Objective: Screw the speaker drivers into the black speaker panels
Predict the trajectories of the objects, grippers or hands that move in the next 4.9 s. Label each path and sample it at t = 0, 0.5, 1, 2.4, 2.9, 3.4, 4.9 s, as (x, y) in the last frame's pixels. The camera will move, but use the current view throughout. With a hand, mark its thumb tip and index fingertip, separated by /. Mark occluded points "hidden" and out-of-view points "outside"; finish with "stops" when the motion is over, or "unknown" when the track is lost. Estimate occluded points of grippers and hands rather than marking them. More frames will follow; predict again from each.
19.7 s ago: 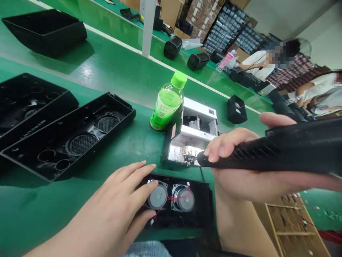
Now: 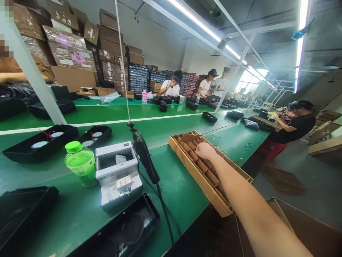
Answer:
black speaker panel: hidden (115, 239) (115, 239) hidden hidden (110, 255) (110, 255)
round speaker driver with red wire: hidden (186, 209) outside hidden hidden outside outside
round speaker driver with red wire: hidden hidden hidden hidden (215, 169) (159, 254) (133, 230)
right hand: (192, 151)/(195, 147) (193, 192)/(197, 195) (221, 176)/(223, 174) (220, 175)/(221, 170) (215, 170)/(217, 165) outside (143, 233)/(127, 230)

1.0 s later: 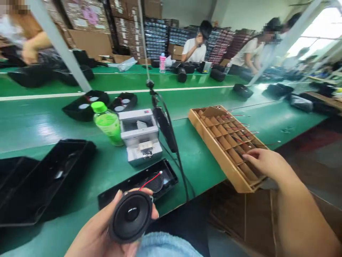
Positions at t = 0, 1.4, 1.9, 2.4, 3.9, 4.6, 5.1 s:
black speaker panel: (138, 187) hidden hidden (136, 194) (136, 194) (136, 194) (140, 191)
round speaker driver with red wire: (131, 216) hidden hidden (126, 197) (131, 197) stops
round speaker driver with red wire: hidden hidden (238, 145) (177, 204) (153, 182) (153, 184) (151, 181)
right hand: (243, 154)/(245, 152) (241, 152)/(243, 148) (236, 147)/(240, 142) (185, 214)/(190, 213) (161, 185)/(148, 181) (161, 186)/(151, 185) (176, 152)/(170, 135)

